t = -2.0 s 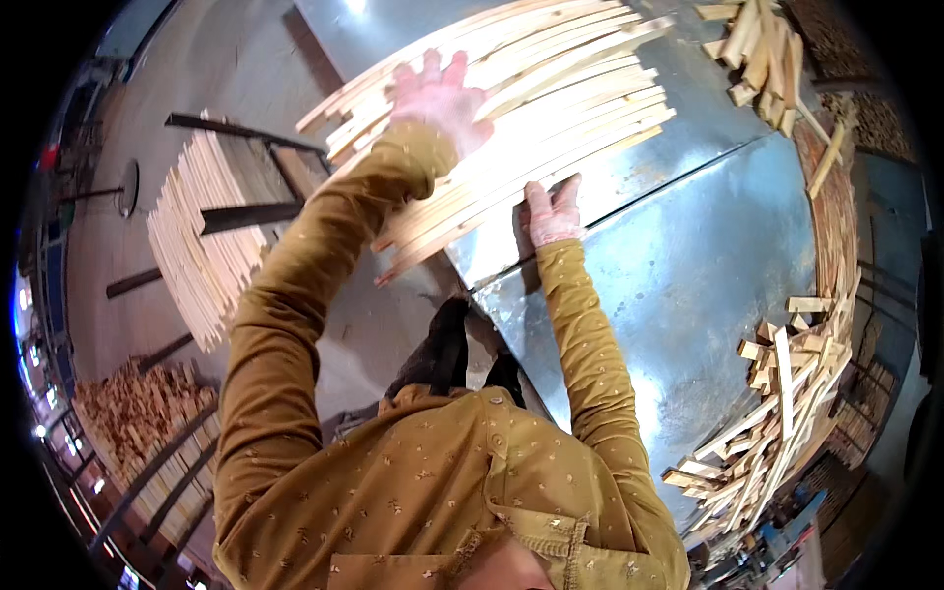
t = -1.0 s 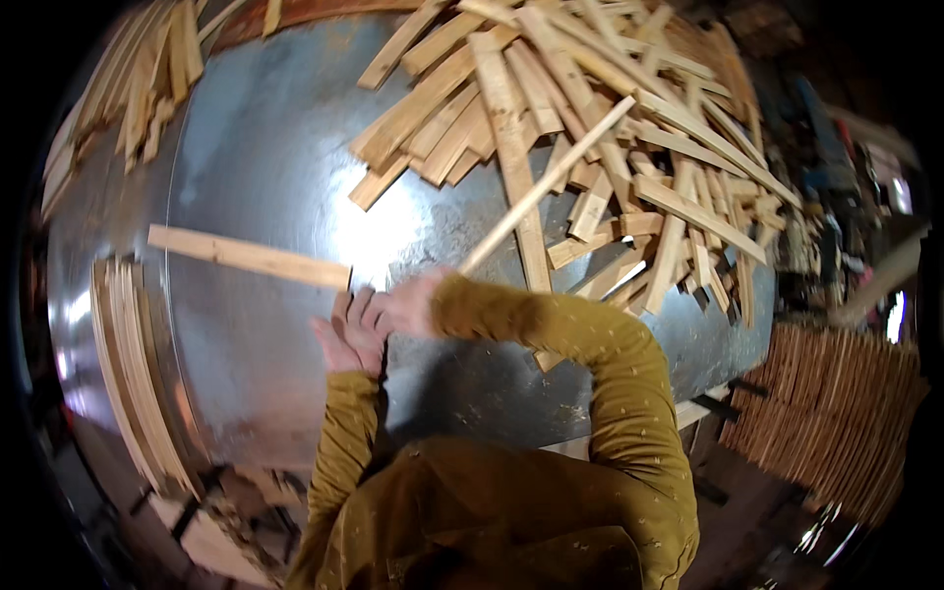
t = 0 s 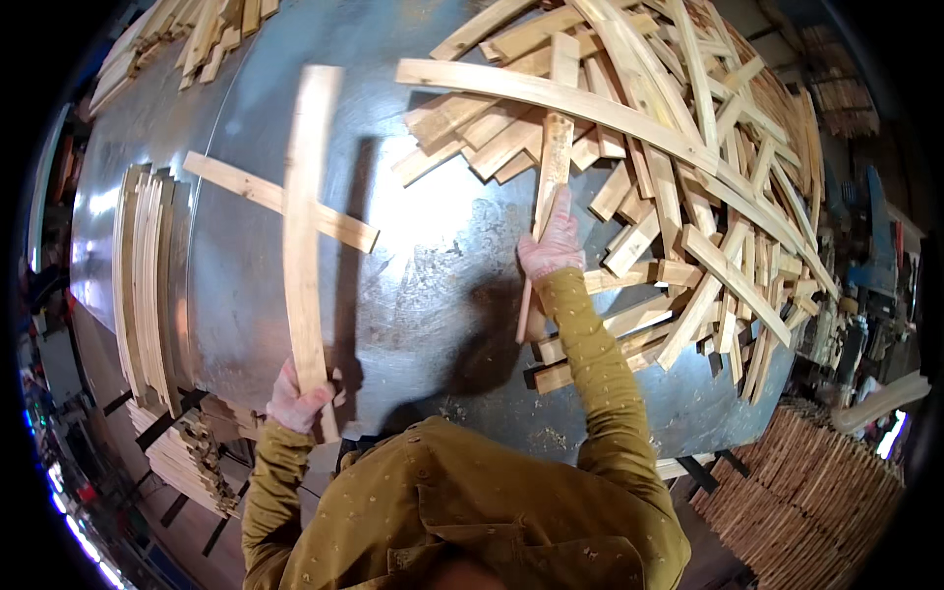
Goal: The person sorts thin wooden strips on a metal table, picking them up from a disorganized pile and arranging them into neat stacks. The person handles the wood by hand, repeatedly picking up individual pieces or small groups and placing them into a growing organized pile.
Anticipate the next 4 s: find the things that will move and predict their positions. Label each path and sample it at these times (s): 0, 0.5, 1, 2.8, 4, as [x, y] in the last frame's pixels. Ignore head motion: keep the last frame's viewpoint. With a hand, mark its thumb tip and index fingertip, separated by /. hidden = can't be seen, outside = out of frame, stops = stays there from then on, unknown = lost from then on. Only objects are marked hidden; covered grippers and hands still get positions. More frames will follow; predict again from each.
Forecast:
flat wooden strip: [280, 199] [280, 199] [280, 199] [272, 249] hidden
pale wooden strip: [304, 243] [332, 246] [255, 230] hidden hidden
knotted wooden strip: [552, 177] [388, 248] [458, 331] [458, 331] [220, 228]
curved wooden strip: [568, 100] [568, 100] [302, 195] [255, 243] [322, 276]
left hand: [331, 386]/[328, 352] [358, 310]/[347, 294] [261, 329]/[246, 311] [210, 328]/[215, 309] [262, 350]/[255, 328]
right hand: [511, 227]/[550, 196] [393, 299]/[397, 282] [392, 268]/[372, 184] [257, 306]/[271, 305] [546, 170]/[592, 209]

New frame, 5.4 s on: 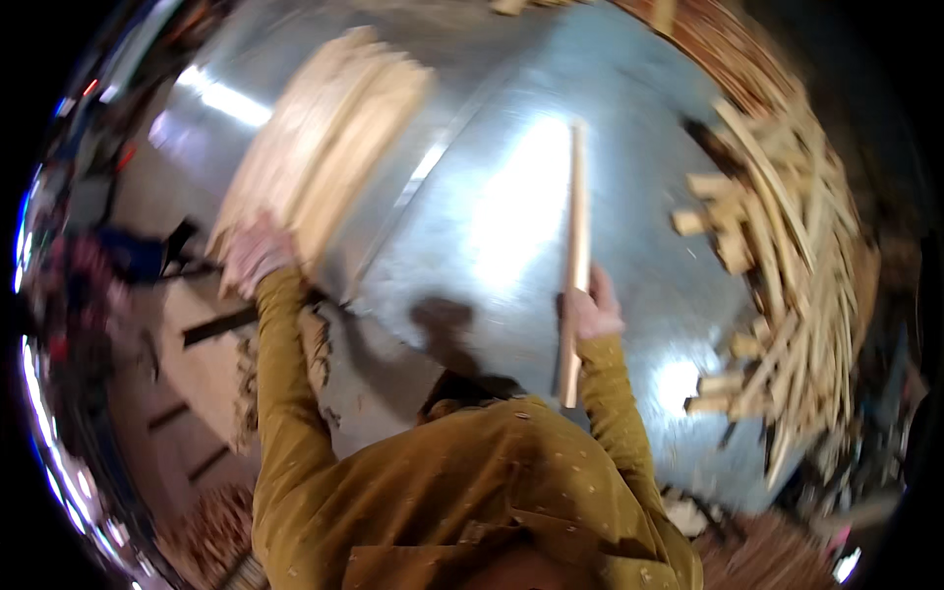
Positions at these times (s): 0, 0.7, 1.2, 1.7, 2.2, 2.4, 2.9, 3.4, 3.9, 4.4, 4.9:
bundle of curved wooden strips: hidden hidden hidden [581, 231] [533, 241] [511, 228] [556, 264] stops
pale wooden strip: hidden [705, 273] [704, 308] [587, 232] [529, 239] [506, 227] hidden hidden hidden hidden hidden
pale wooden strip: hidden [774, 312] [707, 317] [593, 242] hidden hidden hidden hidden hidden hidden hidden
thin wooden strip: hidden hidden [796, 417] [662, 303] [545, 241] [524, 229] hidden hidden hidden hidden hidden
curved wooden strip: hidden hidden hidden hidden [763, 178] [752, 199] [691, 293] [572, 275] [484, 213] [503, 121] hidden
knotted wooden strip: hidden hidden hidden hidden [767, 225] [751, 222] [720, 266] [635, 291] [572, 263] [628, 258] [588, 192]
left hand: [291, 221]/[271, 207] [683, 353]/[681, 334] [700, 365]/[692, 339] [561, 324]/[533, 295] [513, 352]/[484, 322] [500, 343]/[465, 316] [662, 308]/[673, 309] [568, 298]/[551, 280] [454, 322]/[435, 303] [472, 225]/[458, 205] [597, 219]/[582, 190]
right hand: [578, 287]/[597, 263] [728, 365]/[742, 350] [784, 395]/[798, 389] [661, 298]/[657, 291] [787, 223]/[809, 215] [762, 250]/[783, 238] [715, 325]/[685, 330] [634, 335]/[604, 325] [560, 318]/[559, 305] [625, 324]/[616, 316] [588, 257]/[596, 235]

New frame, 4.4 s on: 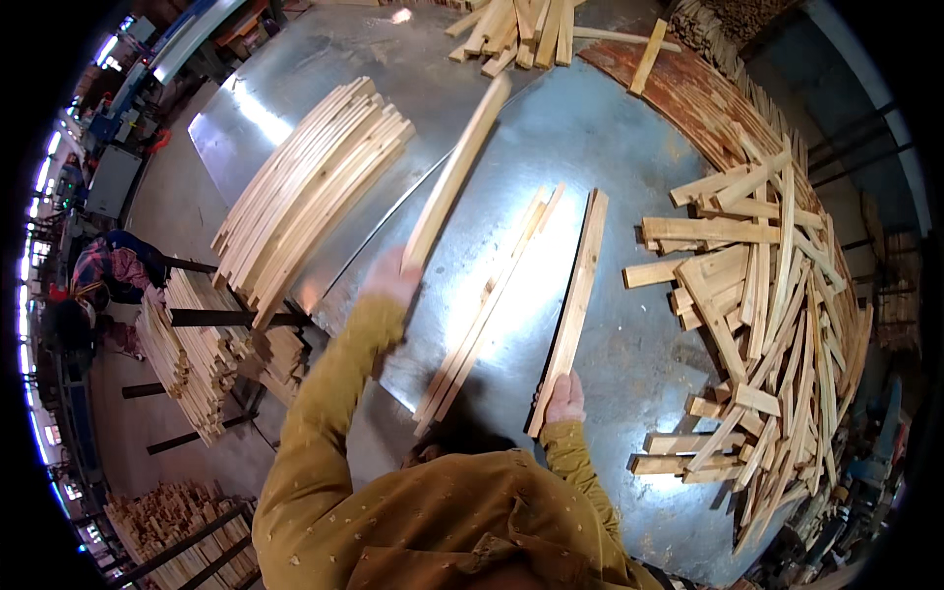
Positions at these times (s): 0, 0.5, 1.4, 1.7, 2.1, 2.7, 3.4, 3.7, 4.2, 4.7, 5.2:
bundle of curved wooden strips: [487, 302] [487, 302] [487, 302] [487, 302] [487, 302] [491, 284] [483, 275] [468, 320] stops
knotted wooden strip: [574, 310] [525, 241] hidden hidden hidden hidden hidden hidden hidden hidden hidden
flat wooden strip: hidden hidden [705, 319] [742, 242] [622, 301] [501, 280] hidden hidden hidden hidden hidden
long wooden strip: hidden hidden hidden hidden [733, 379] [564, 344] [494, 278] [535, 243] [535, 243] [535, 243] hidden
yellowish wooden strip: hidden hidden hidden hidden hidden hidden [694, 219] [694, 219] [617, 335] [495, 317] [556, 307]
tan wooden strip: hidden hidden hidden hidden hidden hidden hidden [763, 217] [763, 217] [723, 304] [645, 352]
curved wooden strip: hidden hidden hidden hidden hidden hidden [779, 237] [772, 251] [694, 361] [617, 359] [617, 359]
left hand: [418, 265]/[410, 248] [528, 264]/[520, 239] [439, 268]/[410, 226] [679, 407]/[677, 359] [611, 361]/[599, 346] [467, 369]/[426, 336] [435, 388]/[410, 337] [651, 241]/[665, 195] [559, 340]/[583, 307] [397, 343]/[420, 309] [566, 347]/[567, 350]
right hand: [565, 374]/[560, 367] [517, 300]/[532, 282] [705, 343]/[728, 336] [735, 302]/[724, 281] [751, 347]/[764, 351] [574, 310]/[552, 314] [736, 301]/[773, 296] [729, 326]/[762, 318] [651, 460]/[680, 443] [748, 334]/[758, 308] [670, 340]/[634, 335]

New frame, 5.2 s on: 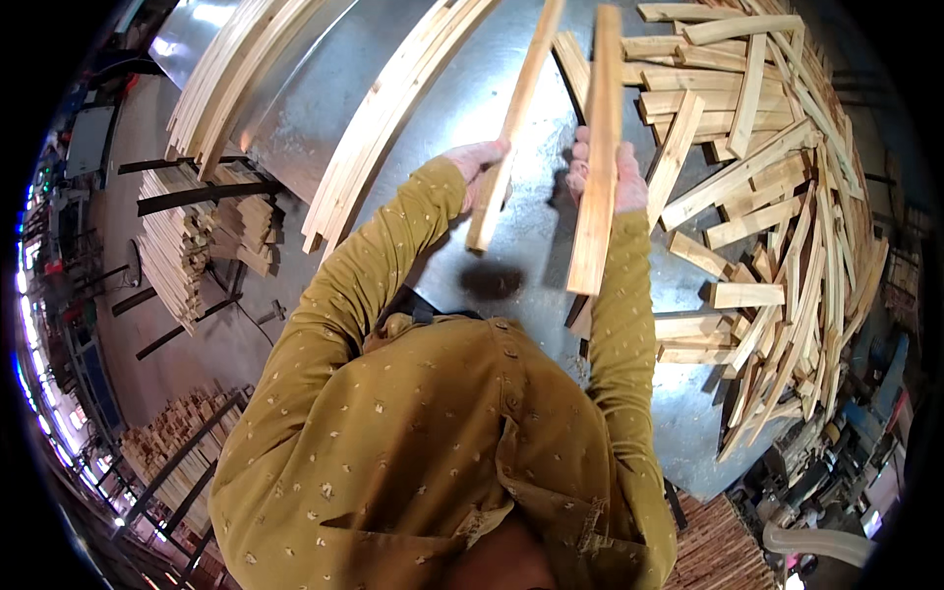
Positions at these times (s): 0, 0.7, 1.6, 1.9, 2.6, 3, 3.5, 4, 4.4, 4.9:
bundle of curved wooden strips: [381, 111] [381, 111] [381, 111] [381, 111] [381, 111] [410, 82] [426, 74] [420, 87] [420, 87] [405, 101]
yellowish wooden strip: [515, 125] [511, 155] [494, 0] hidden hidden hidden hidden hidden hidden hidden
tan wooden strip: [600, 150] [515, 160] outside hidden hidden hidden hidden hidden hidden hidden
curved wooden strip: [575, 81] [589, 153] [587, 118] [580, 111] [496, 127] [427, 93] hidden hidden hidden hidden
knotted wooden strip: [658, 184] [658, 184] [658, 184] [658, 184] [645, 207] [508, 164] hidden hidden hidden hidden
curved wooden strip: hidden hidden hidden hidden hidden hidden [796, 183] [571, 92] [483, 113] [422, 125]
pale wooden strip: hidden hidden hidden hidden hidden hidden hidden [832, 135] [805, 115] [714, 91]
left hand: [503, 142]/[511, 154] [512, 188]/[531, 188] [487, 29]/[459, 0] outside [476, 201]/[465, 182] [373, 189]/[315, 151] [403, 179]/[358, 137] [624, 170]/[624, 146] [494, 136]/[479, 97] [489, 160]/[462, 111]
right hand: [635, 144]/[588, 132] [591, 230]/[629, 197] [578, 168]/[563, 153] [578, 135]/[541, 132] [615, 206]/[669, 189] [510, 136]/[522, 140] [764, 143]/[772, 138] [634, 134]/[634, 125] [779, 93]/[807, 144] [691, 133]/[673, 120]

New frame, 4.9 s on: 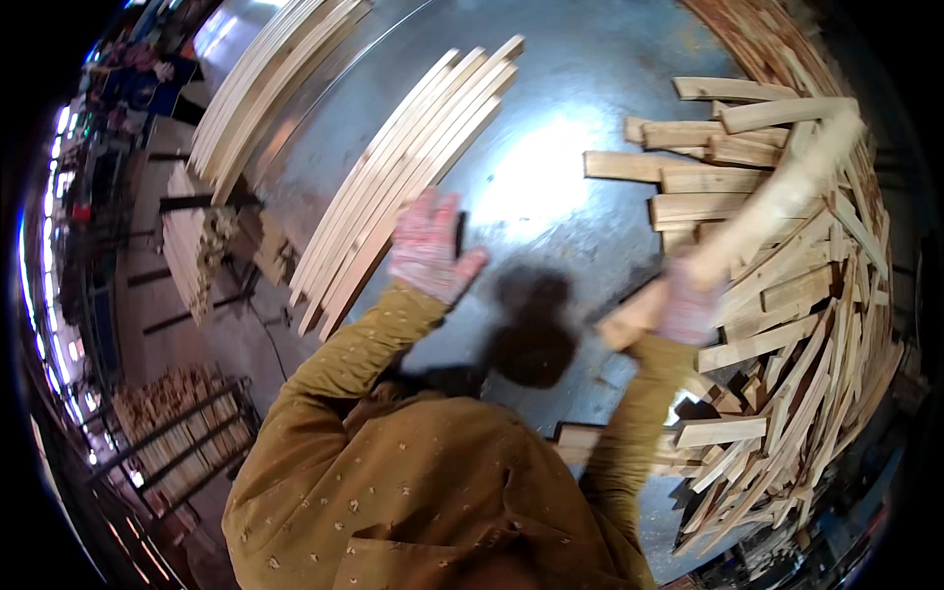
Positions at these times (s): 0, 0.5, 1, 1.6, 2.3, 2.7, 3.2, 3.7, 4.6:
bundle of curved wooden strips: [395, 177] [397, 186] [397, 184] [397, 184] [397, 184] [397, 184] [397, 184] [397, 184] [430, 213]
pale wooden strip: [737, 229] [410, 227] [410, 227] [410, 227] hidden hidden hidden hidden hidden
thin wooden strip: hidden hidden [611, 252] [509, 219] [513, 242] [504, 219] [496, 236] [500, 216] hidden
flat wooden strip: hidden hidden hidden [683, 288] [527, 256] [514, 239] [506, 250] [534, 257] hidden
flat wooden strip: hidden hidden hidden hidden [642, 124] [613, 203] [591, 257] [563, 251] hidden
left hand: [475, 252]/[452, 197] [327, 245]/[313, 233] [543, 336]/[557, 301] [483, 311]/[484, 293] [471, 337]/[489, 300] [467, 312]/[478, 282] [475, 299]/[473, 266] [479, 285]/[477, 266] [239, 134]/[227, 123]
right hand: [700, 265]/[688, 237] [599, 239]/[664, 234] [609, 295]/[633, 284] [630, 398]/[628, 344] [633, 155]/[634, 105] [593, 253]/[586, 208] [542, 346]/[538, 306] [480, 357]/[484, 337] [409, 336]/[443, 289]

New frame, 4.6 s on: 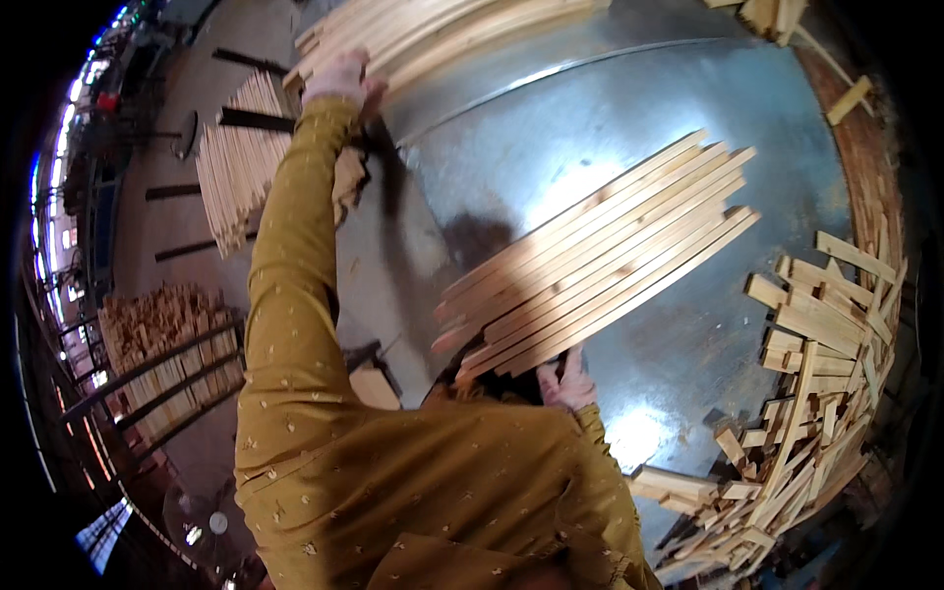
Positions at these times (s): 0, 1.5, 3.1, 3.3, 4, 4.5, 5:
bundle of curved wooden strips: [597, 258] [593, 260] [600, 243] [601, 241] [606, 242] hidden [626, 199]
wide stack of wooden strips: [435, 29] hidden [447, 8] [453, 9] [426, 20] stops
left hand: [380, 73]/[362, 52] [498, 349]/[485, 342] [416, 64]/[411, 25] [414, 64]/[407, 30] [625, 202]/[636, 147] unknown
right hand: [542, 370]/[586, 333] [735, 157]/[750, 141] [614, 318]/[620, 303] [613, 317]/[616, 306] [670, 243]/[699, 252] [900, 270]/[905, 269] [599, 252]/[664, 249]

